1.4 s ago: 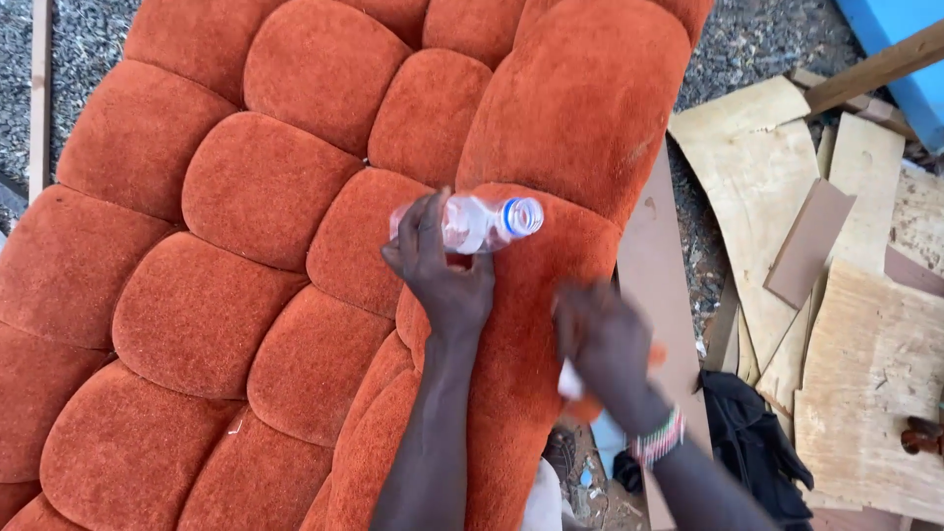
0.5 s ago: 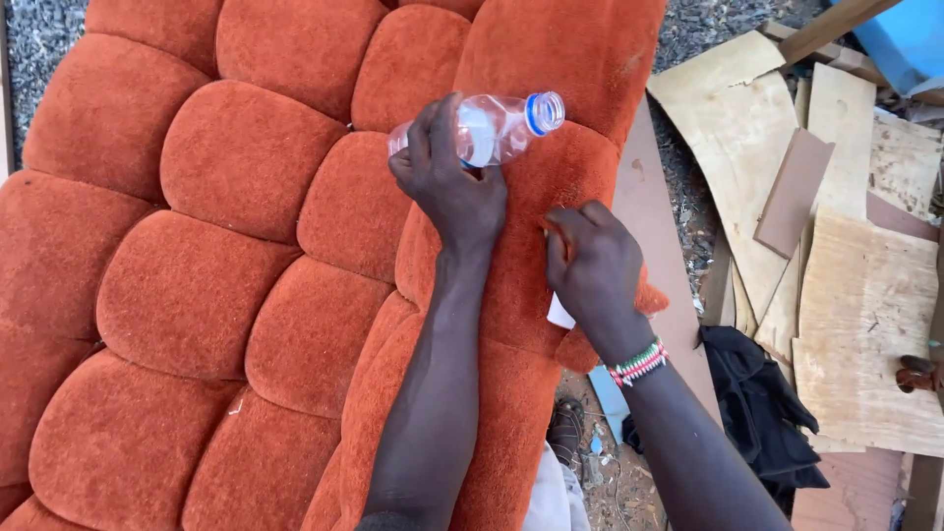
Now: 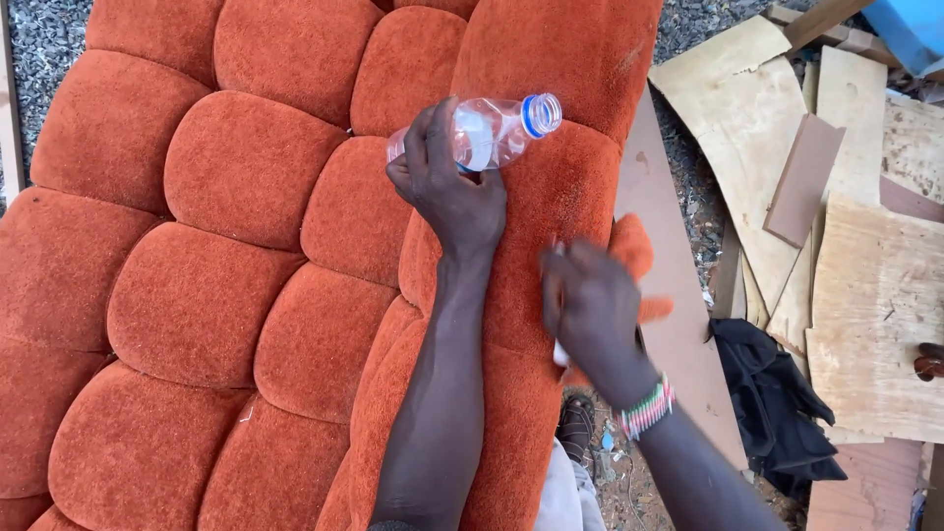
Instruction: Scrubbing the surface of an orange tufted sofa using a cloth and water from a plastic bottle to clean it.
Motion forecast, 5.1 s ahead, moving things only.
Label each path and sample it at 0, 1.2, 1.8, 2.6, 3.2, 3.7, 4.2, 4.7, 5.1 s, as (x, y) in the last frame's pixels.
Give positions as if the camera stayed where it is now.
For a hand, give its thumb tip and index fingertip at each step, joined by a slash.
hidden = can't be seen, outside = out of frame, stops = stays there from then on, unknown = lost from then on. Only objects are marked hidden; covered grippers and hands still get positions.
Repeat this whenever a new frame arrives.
orange cloth with white backing: (611, 288) (605, 335) (601, 311) (608, 292) (579, 352) (582, 342) (601, 310) (599, 300) (593, 305)
left hand: (481, 161)/(446, 100) (483, 162)/(445, 99) (480, 168)/(451, 97) (486, 169)/(449, 97) (485, 166)/(449, 94) (484, 164)/(453, 96) (481, 161)/(453, 97) (479, 164)/(456, 95) (480, 176)/(504, 96)
right hand: (552, 275)/(541, 265) (570, 285)/(558, 274) (546, 311)/(549, 291) (551, 296)/(549, 286) (565, 278)/(564, 289) (558, 275)/(555, 278) (566, 235)/(568, 242) (572, 216)/(567, 219) (591, 245)/(593, 219)

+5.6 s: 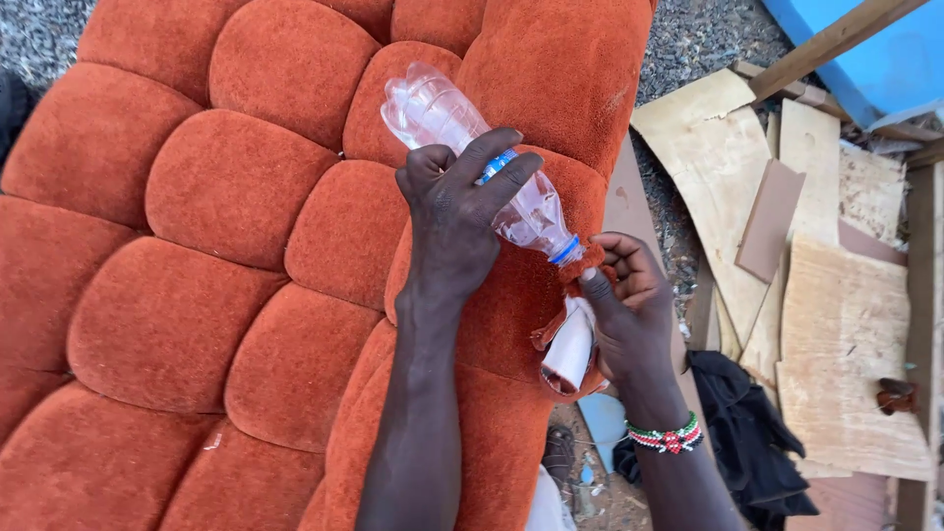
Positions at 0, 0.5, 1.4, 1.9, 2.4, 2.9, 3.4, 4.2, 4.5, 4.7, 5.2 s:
clear uncapped plastic bottle with blue label: (481, 162) (486, 163) (472, 177) (474, 179) (466, 175) (464, 172) (462, 169) (451, 165) (451, 164) (445, 170) (445, 169)
orange cloth with white backing: (575, 322) (569, 336) (579, 318) (589, 324) (589, 292) (598, 324) (591, 286) (628, 215) (623, 194) (644, 166) (655, 134)
left hand: (505, 184)/(536, 163) (539, 208)/(560, 192) (455, 223)/(485, 145) (464, 220)/(484, 140) (458, 219)/(462, 132) (461, 219)/(461, 134) (462, 216)/(460, 135) (458, 196)/(434, 130) (459, 188)/(429, 133) stops
right hand: (576, 268)/(587, 248) (570, 289)/(573, 262) (561, 244)/(570, 236) (541, 258)/(549, 248) (545, 228)/(544, 225) (527, 276)/(529, 274) (557, 209)/(562, 209) (599, 140)/(601, 142) (598, 129)/(598, 129) (601, 110)/(603, 115) (598, 123)/(605, 133)

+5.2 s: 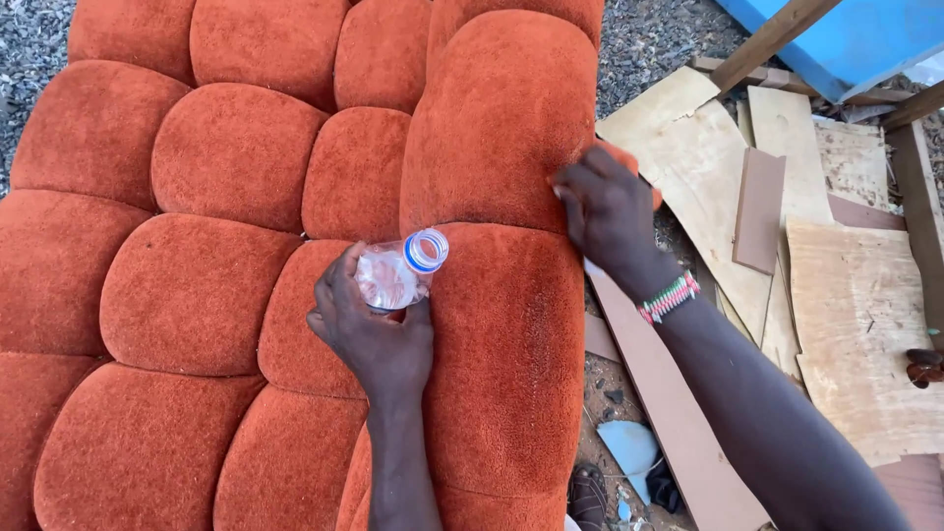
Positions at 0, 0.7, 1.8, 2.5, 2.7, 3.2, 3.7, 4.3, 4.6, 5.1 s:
clear uncapped plastic bottle with blue label: (392, 274) (394, 278) (392, 277) (397, 276) (389, 276) (390, 276) (394, 271) (385, 280) (385, 281) (445, 232)
orange cloth with white backing: (617, 189) (615, 182) (625, 194) (616, 256) (608, 230) (600, 278) (605, 263) (594, 203) (607, 224) (606, 240)
left hand: (414, 293)/(363, 249) (413, 295)/(359, 252) (418, 298)/(361, 253) (420, 293)/(363, 253) (418, 297)/(362, 253) (419, 296)/(363, 251) (420, 294)/(365, 252) (422, 291)/(360, 252) (426, 286)/(359, 254) (494, 230)/(405, 188)
right hand: (552, 187)/(563, 193) (543, 181)/(554, 188) (541, 174)/(548, 181) (547, 193)/(560, 203) (542, 180)/(549, 187) (556, 204)/(563, 201) (558, 181)/(565, 180) (586, 125)/(582, 122) (584, 139)/(585, 139) (578, 158)/(576, 157)

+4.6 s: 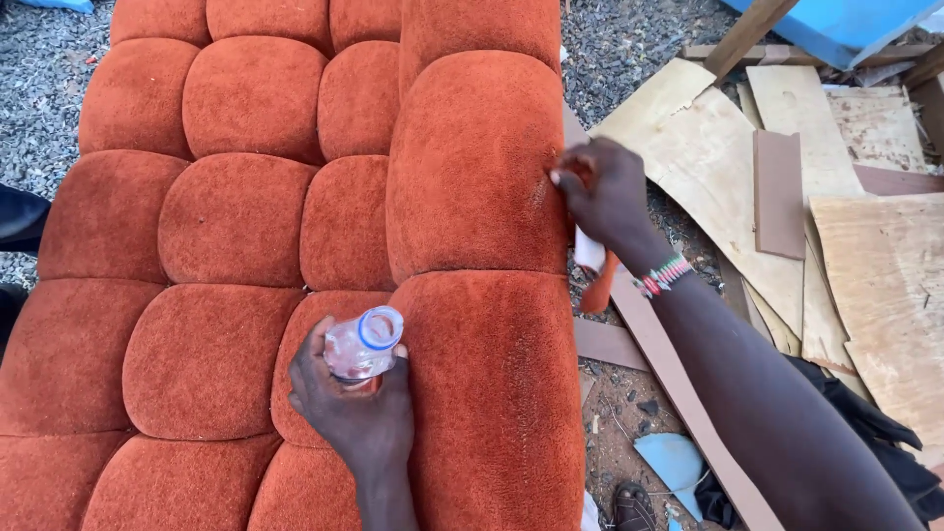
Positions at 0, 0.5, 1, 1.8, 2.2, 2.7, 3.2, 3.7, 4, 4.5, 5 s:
clear uncapped plastic bottle with blue label: (358, 347) (398, 301) (466, 83) (478, 77) (476, 79) stops
orange cloth with white backing: (592, 248) (589, 268) (594, 249) (611, 262) (598, 231) (620, 212) (608, 213) (615, 208) (643, 144) (626, 196) (624, 190)
left hand: (401, 346)/(329, 323) (451, 290)/(352, 262) (479, 101)/(427, 39) (488, 77)/(444, 37) (488, 107)/(446, 36) (493, 113)/(451, 38) (492, 110)/(453, 35) (492, 90)/(455, 38) (494, 111)/(457, 42) (493, 94)/(459, 39) (491, 116)/(459, 39)
right hand: (555, 165)/(556, 165) (549, 188)/(547, 187) (551, 165)/(556, 164) (557, 195)/(558, 194) (567, 161)/(557, 152) (570, 159)/(562, 159) (588, 148)/(581, 151) (567, 154)/(557, 150) (556, 148)/(567, 158) (576, 154)/(565, 151) (575, 138)/(572, 139)

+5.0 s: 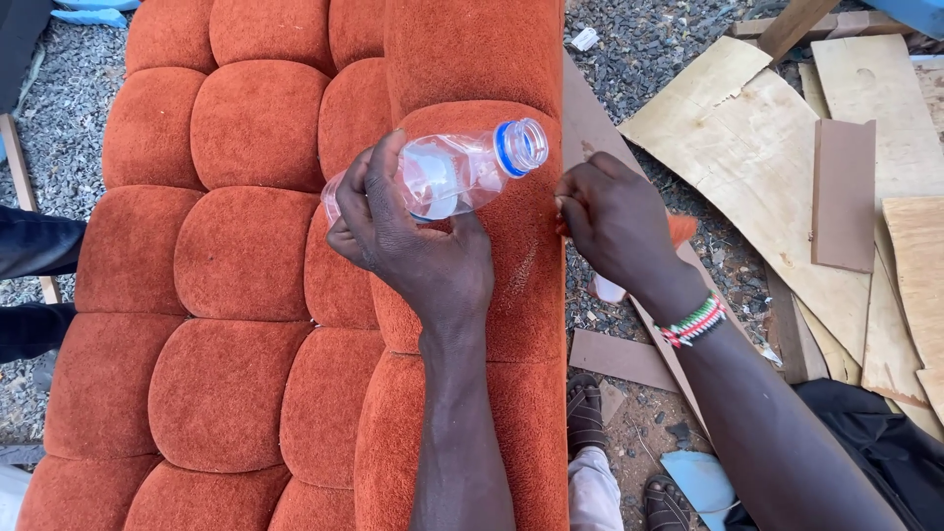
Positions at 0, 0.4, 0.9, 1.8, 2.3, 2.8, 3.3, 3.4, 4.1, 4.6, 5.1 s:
clear uncapped plastic bottle with blue label: (431, 177) (433, 174) (432, 175) (435, 174) (436, 175) (442, 174) (452, 174) stops
orange cloth with white backing: (622, 260) (603, 308) (629, 233) (569, 340) (595, 273) (587, 280) (601, 264) (601, 317) (605, 338) (639, 229) (641, 227)
left hand: (454, 203)/(404, 132) (454, 176)/(403, 131) (452, 196)/(401, 130) (458, 191)/(405, 129) (458, 199)/(405, 129) (464, 184)/(412, 130) (466, 235)/(431, 129) (468, 239)/(437, 130) (475, 230)/(450, 130) (467, 234)/(446, 128) (472, 227)/(447, 128)
right hand: (567, 199)/(564, 199) (544, 240)/(543, 238) (533, 238)/(535, 246) (525, 262)/(534, 251) (534, 246)/(523, 239) (549, 240)/(543, 225) (537, 262)/(528, 250) (539, 247)/(532, 238) (549, 273)/(538, 276) (544, 212)/(531, 203) (551, 236)/(555, 241)

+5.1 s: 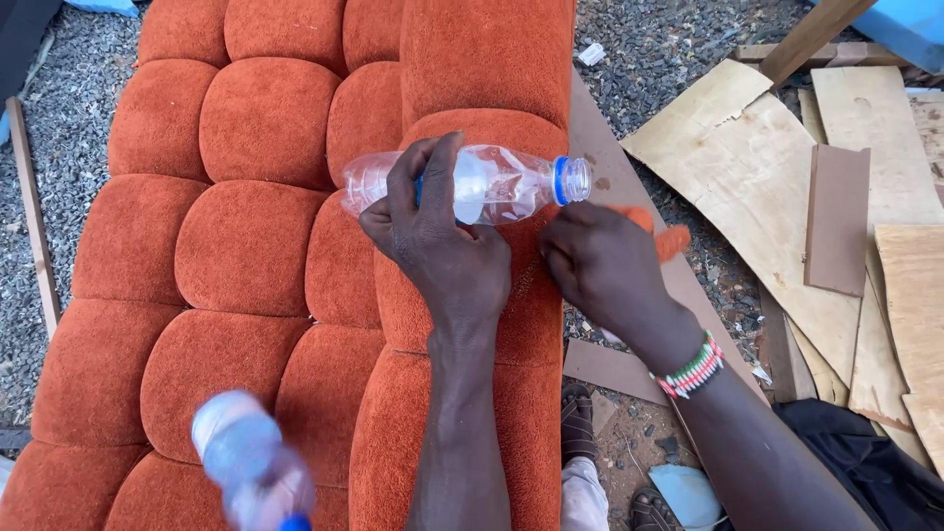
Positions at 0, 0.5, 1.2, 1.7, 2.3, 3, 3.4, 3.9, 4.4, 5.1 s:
clear uncapped plastic bottle with blue label: (463, 184) (480, 183) (464, 171) (459, 173) (449, 174) (442, 174) (436, 170) (429, 181) (436, 176) (441, 178)
orange cloth with white backing: (640, 240) (594, 289) (603, 309) (637, 311) (664, 319) (597, 319) (599, 293) (604, 365) (600, 317) (609, 317)
left hand: (477, 233)/(459, 135) (490, 218)/(499, 134) (463, 165)/(462, 196) (457, 160)/(460, 199) (458, 168)/(460, 206) (448, 173)/(450, 200) (443, 171)/(442, 199) (441, 171)/(444, 198) (443, 170)/(449, 196) (447, 169)/(455, 190)
right hand: (552, 246)/(557, 250) (556, 228)/(575, 178) (619, 251)/(630, 209) (717, 227)/(703, 229) (695, 248)/(705, 244) (515, 337)/(518, 328) (527, 301)/(515, 304) (504, 344)/(504, 347) (512, 299)/(513, 311) (523, 304)/(523, 317)

